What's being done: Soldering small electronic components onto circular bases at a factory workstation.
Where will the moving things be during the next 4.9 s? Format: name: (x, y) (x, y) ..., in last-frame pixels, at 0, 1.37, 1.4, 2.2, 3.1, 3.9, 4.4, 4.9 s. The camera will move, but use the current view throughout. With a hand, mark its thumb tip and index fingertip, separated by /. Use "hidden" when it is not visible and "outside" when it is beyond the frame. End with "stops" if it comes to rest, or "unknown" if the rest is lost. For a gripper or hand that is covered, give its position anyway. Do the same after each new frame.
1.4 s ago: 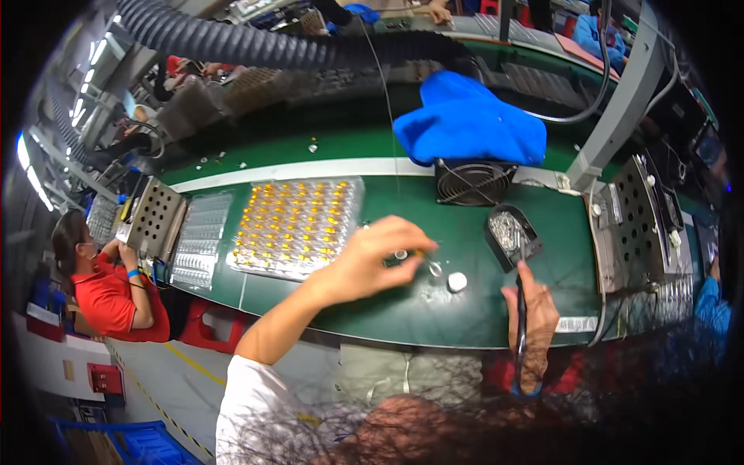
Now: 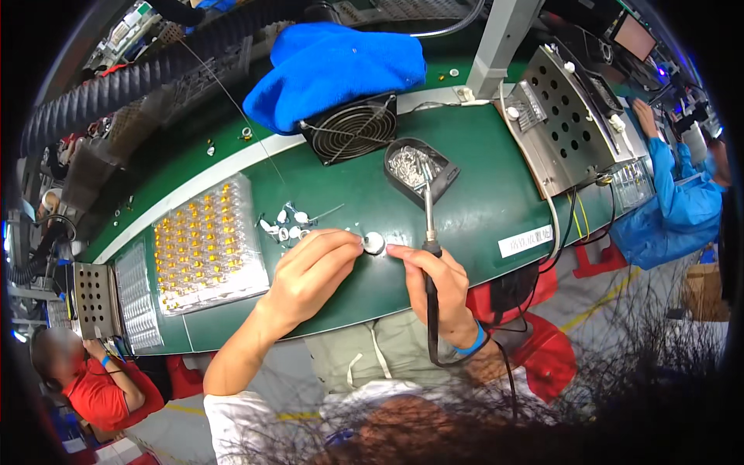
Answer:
soldering iron with black handle: (432, 250) (431, 245) (430, 246) (422, 292) stops
small white and blue circuit assembly: (362, 241) (378, 249) (378, 248) (371, 251) stops
tiny yellow electronic component: hidden (165, 278) (165, 278) (368, 237) (370, 242) stops
left hand: (346, 257)/(356, 247) (163, 289)/(158, 280) (168, 287)/(163, 279) (361, 242)/(367, 233) (361, 244)/(367, 238) (367, 246)/(369, 232) (366, 248)/(367, 235) unknown
right hand: (406, 261)/(406, 250) (401, 264)/(401, 245) (399, 264)/(399, 245) (410, 294)/(427, 275) (406, 299)/(419, 278) stops

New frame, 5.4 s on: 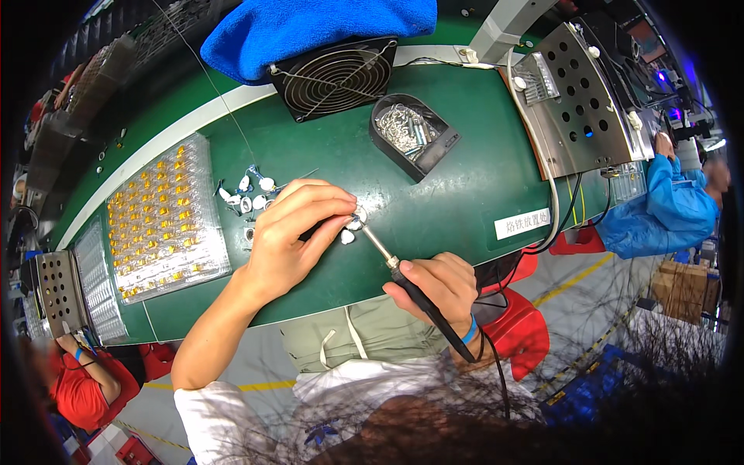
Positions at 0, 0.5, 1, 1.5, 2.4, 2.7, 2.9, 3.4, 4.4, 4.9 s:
soldering iron with black handle: (401, 278) (406, 278) (451, 261) (419, 243) (420, 248) (396, 239) (395, 234) (414, 223) (411, 274) (403, 275)
small white and blue circuit assembly: (351, 229) (351, 229) (344, 228) (229, 177) (120, 131) stops
small white and blue circuit assembly: hidden hidden hidden hidden (321, 242) (343, 230) (349, 225) stops
tiny yellow electronic component: (352, 216) (344, 215) (334, 214) hidden hidden hidden hidden hidden hidden hidden
tiny yellow electronic component: hidden hidden hidden hidden hidden hidden hidden (118, 255) (347, 213) (348, 218)
right hand: (386, 281)/(404, 260) (390, 287)/(410, 264) (412, 270)/(432, 235) (397, 252)/(409, 220) (390, 254)/(407, 220) (368, 247)/(369, 229) (375, 244)/(362, 229) (379, 241)/(378, 219) (393, 281)/(417, 259) (384, 282)/(406, 260)

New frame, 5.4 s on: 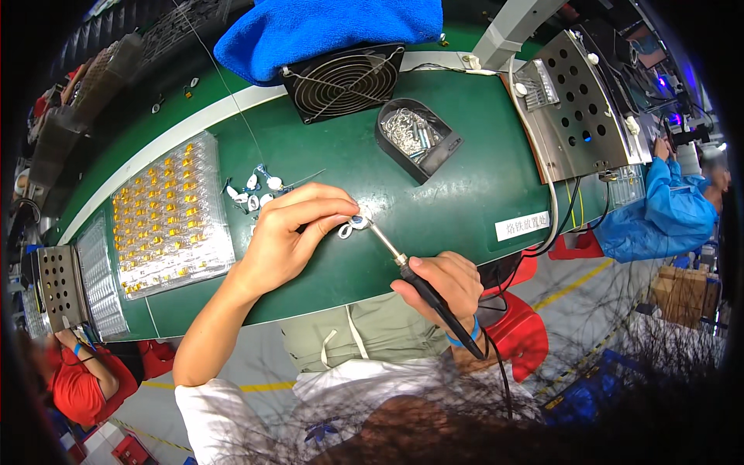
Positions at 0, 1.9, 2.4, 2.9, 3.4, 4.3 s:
soldering iron with black handle: (410, 276) (406, 276) (416, 275) (405, 274) (409, 275) (450, 249)
small white and blue circuit assembly: (350, 227) (350, 227) (350, 227) (350, 227) (350, 227) (326, 228)
tiny yellow electronic component: (353, 216) (355, 217) (357, 216) (356, 217) (345, 215) (320, 212)
right hand: (389, 282)/(413, 259) (387, 284)/(408, 260) (393, 286)/(418, 260) (387, 284)/(407, 259) (388, 284)/(411, 259) (422, 253)/(438, 219)

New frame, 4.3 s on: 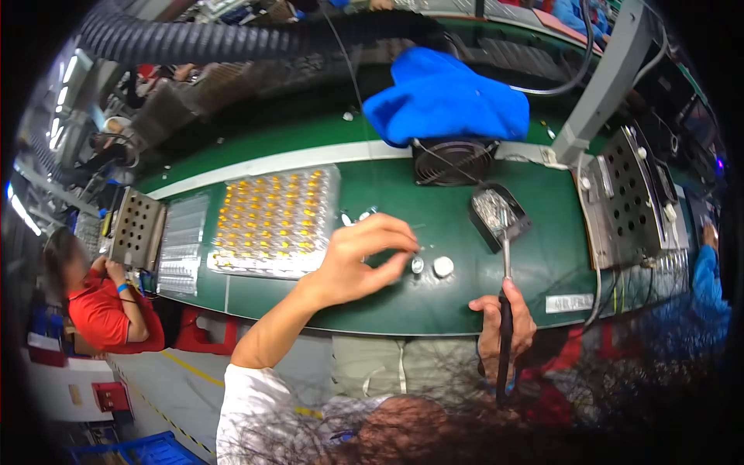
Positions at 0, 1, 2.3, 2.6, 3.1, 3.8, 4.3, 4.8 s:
soldering iron with black handle: (506, 306) (507, 277) (492, 300) (489, 289) (472, 285) (489, 283) (480, 311) (466, 321)
small white and blue circuit assembly: (417, 264) hidden hidden hidden hidden (199, 155) stops
small white and blue circuit assembly: hidden hidden (419, 255) (440, 263) (442, 271) stops
tiny yellow electronic component: hidden hidden hidden hidden hidden hidden (399, 248) (436, 265)
left hand: (400, 250)/(409, 243) (232, 138)/(230, 139) (416, 257)/(429, 236) (431, 264)/(448, 247) (406, 307)/(426, 300) (219, 228)/(216, 214) (386, 254)/(397, 242) (428, 267)/(435, 259)
right hand: (483, 305)/(502, 280) (480, 314)/(488, 297) (468, 293)/(489, 273) (459, 291)/(468, 275) (456, 288)/(450, 271) (461, 290)/(467, 274) (452, 321)/(474, 292) (457, 321)/(474, 307)

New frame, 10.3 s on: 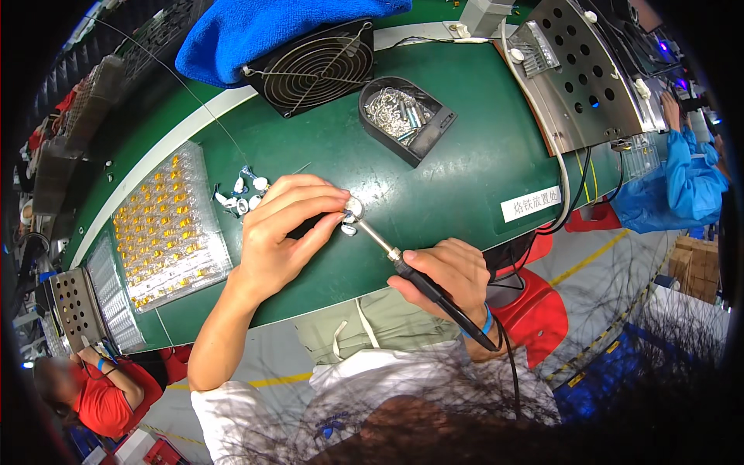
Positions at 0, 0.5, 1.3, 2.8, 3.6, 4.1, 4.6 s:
soldering iron with black handle: (405, 269) (419, 264) (393, 199) (418, 273) (400, 269) stops
right hand: (387, 279)/(407, 252) (397, 273)/(418, 242) (361, 222)/(364, 180) (395, 297)/(416, 246) (386, 280)/(406, 254) (386, 279)/(406, 253) (385, 277)/(400, 252)

